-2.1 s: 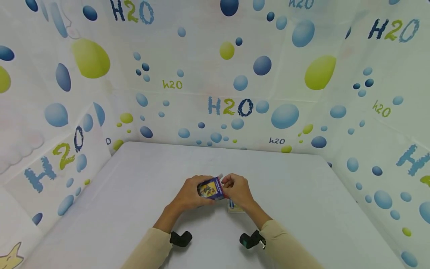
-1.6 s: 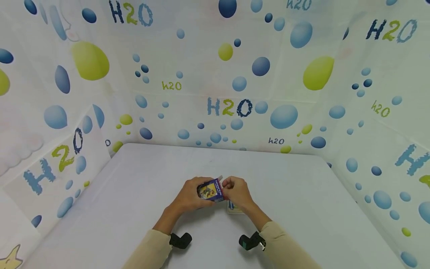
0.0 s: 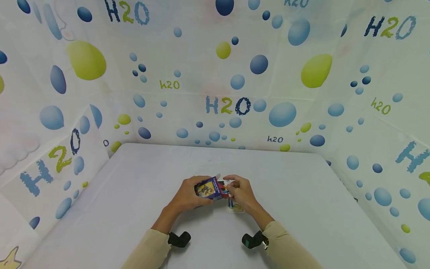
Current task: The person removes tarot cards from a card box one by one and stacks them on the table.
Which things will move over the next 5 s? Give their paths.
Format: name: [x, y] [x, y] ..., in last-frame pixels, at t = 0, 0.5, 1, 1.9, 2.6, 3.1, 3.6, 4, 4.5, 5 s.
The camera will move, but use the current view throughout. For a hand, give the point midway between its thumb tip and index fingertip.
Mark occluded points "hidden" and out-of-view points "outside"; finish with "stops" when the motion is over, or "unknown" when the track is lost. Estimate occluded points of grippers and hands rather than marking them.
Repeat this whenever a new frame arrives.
black tarot card with yellow pentacles: [225, 188] [228, 189] [227, 190] [228, 188] [228, 191] [231, 193] [234, 189] [236, 190] [235, 194] [234, 196]
right hand: [220, 182] [225, 183] [230, 184] [230, 186] [227, 185] [232, 190] [236, 188] [238, 190] [237, 193] [235, 196]

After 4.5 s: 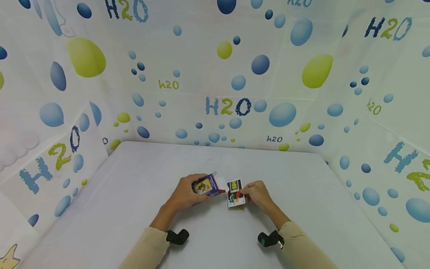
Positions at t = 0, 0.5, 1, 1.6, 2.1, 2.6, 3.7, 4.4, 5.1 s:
black tarot card with yellow pentacles: [235, 193] [233, 195] [233, 198] [233, 199] [234, 199] [232, 205] stops
right hand: [237, 193] [235, 195] [236, 200] [235, 200] [236, 200] [237, 194] [218, 185] [217, 186] [215, 183]

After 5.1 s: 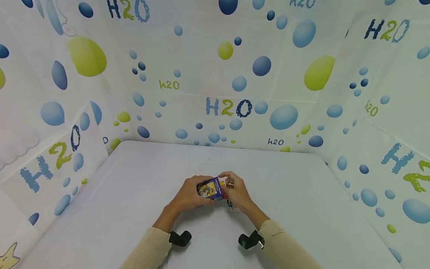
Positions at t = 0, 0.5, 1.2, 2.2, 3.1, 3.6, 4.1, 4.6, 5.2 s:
purple tarot card box: [210, 188] [208, 188] [207, 187] [204, 184] stops
tarot card with black-cloaked figure: [224, 185] [225, 186] [226, 188] [227, 187] [231, 192] [236, 193] [234, 196] stops
left hand: [209, 190] [208, 190] [206, 189] [203, 185] stops
right hand: [215, 183] [218, 180] [223, 179] [227, 183] [233, 191] [238, 192] [236, 197] [236, 201] [237, 202]

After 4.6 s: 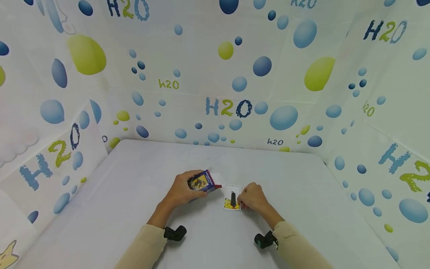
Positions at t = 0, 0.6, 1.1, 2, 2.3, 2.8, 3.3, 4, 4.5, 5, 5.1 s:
tarot card with black-cloaked figure: [232, 197] [233, 198] [234, 206] stops
left hand: [201, 182] [201, 183] [203, 184] [207, 187] [207, 188] [208, 189] [207, 188] [207, 188] [205, 187] stops
right hand: [235, 200] [236, 201] [238, 196] [217, 181] [216, 182] [214, 183] [214, 181] [216, 179] [221, 179] [228, 180] [229, 182]

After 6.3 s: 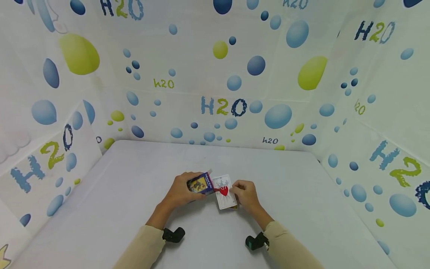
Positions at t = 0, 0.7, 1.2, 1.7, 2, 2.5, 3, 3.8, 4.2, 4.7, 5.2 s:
tarot card with red heart: [224, 192] [226, 192] [230, 190] [230, 192] [229, 193] [228, 196] [227, 196] [224, 202] stops
right hand: [226, 190] [228, 194] [232, 192] [233, 193] [231, 194] [231, 196] [231, 197] [233, 192] [224, 182] [213, 182] [209, 184]

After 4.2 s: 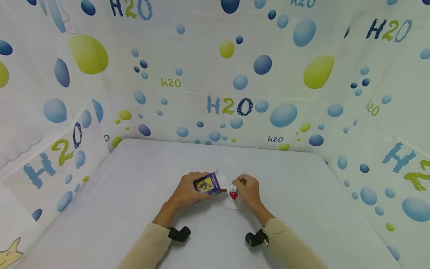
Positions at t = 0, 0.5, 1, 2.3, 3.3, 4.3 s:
right hand: [230, 182] [219, 181] [215, 184] [214, 180] [224, 181] [230, 185]

